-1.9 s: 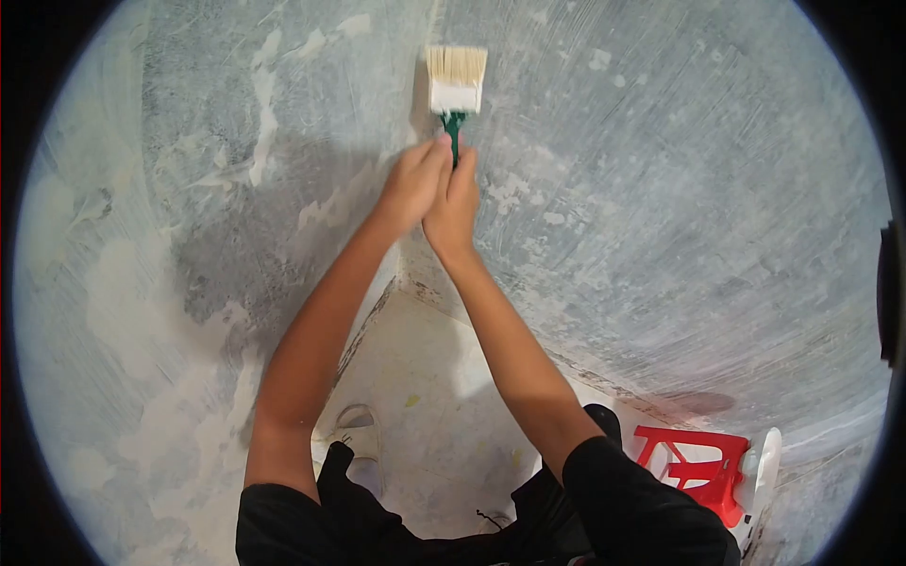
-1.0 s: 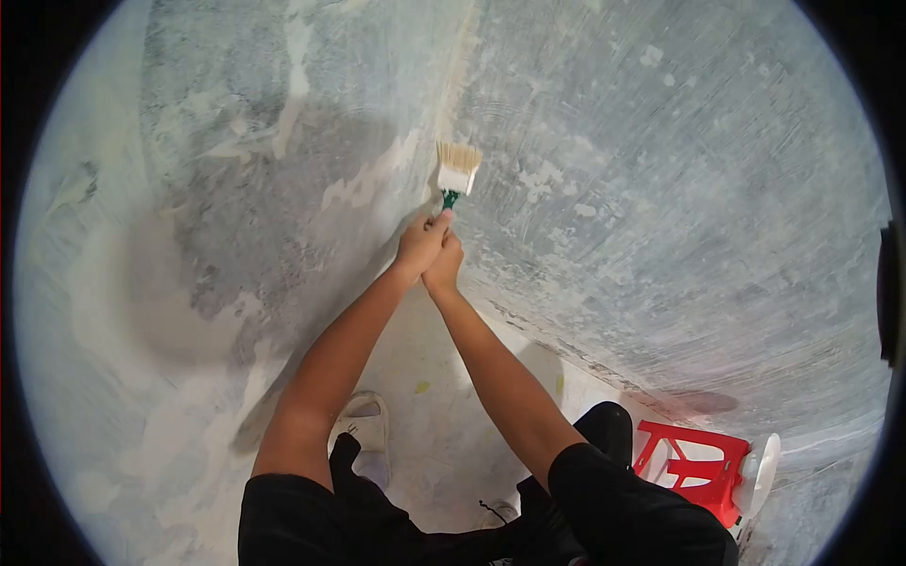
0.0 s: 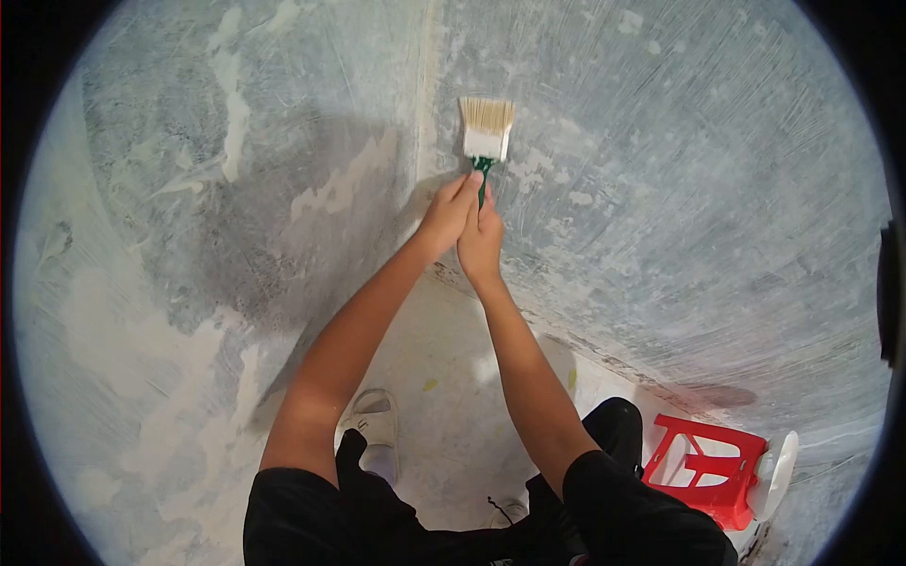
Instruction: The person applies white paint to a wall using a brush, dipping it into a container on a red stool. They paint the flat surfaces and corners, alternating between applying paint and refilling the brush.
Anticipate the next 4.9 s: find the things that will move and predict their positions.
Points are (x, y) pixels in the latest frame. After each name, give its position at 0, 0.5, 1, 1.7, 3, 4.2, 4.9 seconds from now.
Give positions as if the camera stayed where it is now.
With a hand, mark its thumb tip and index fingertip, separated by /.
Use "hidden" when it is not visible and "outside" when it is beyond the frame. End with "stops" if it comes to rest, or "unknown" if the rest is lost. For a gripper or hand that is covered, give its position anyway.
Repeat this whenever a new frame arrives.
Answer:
green-handled paintbrush: (484, 150) (466, 241) (517, 120) (489, 273) (530, 294) (562, 310) (724, 265)
left hand: (478, 172)/(489, 194) (459, 252)/(462, 275) (506, 140)/(506, 166) (487, 286)/(488, 304) (531, 302)/(527, 321) (559, 324)/(549, 340) (714, 278)/(693, 300)
right hand: (478, 192)/(466, 192) (454, 267)/(438, 293) (493, 159)/(482, 194) (480, 299)/(471, 321) (518, 316)/(510, 338) (549, 333)/(537, 348) (718, 311)/(702, 339)

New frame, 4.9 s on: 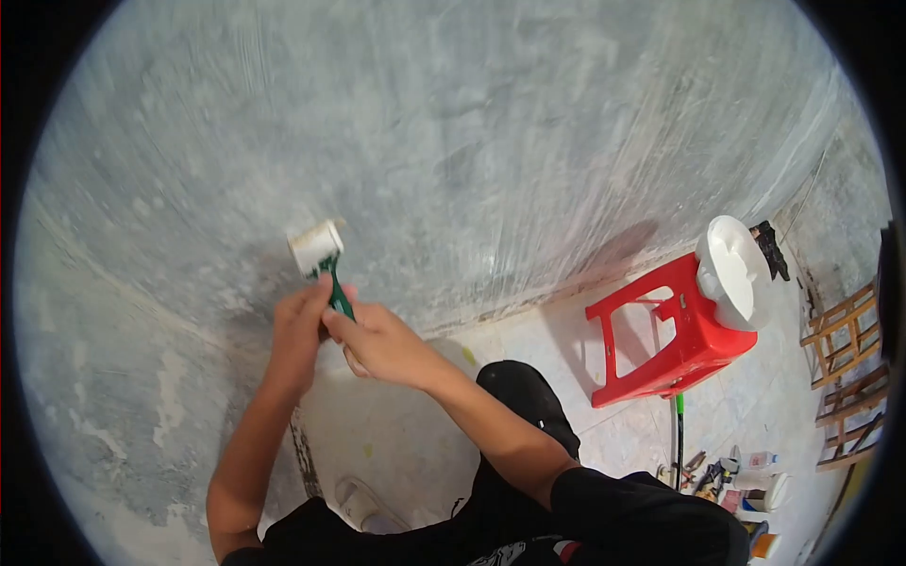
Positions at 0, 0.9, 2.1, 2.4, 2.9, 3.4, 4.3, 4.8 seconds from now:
green-handled paintbrush: (321, 256) (326, 374) (328, 324) (117, 83) hidden (102, 253) hidden (290, 340)
left hand: (324, 276)/(349, 295) (365, 447)/(340, 421) (379, 439)/(370, 433) (184, 373)/(145, 298) unknown
right hand: (331, 308)/(344, 341) (363, 395)/(385, 397) (360, 357)/(365, 374) (136, 146)/(159, 198) unknown

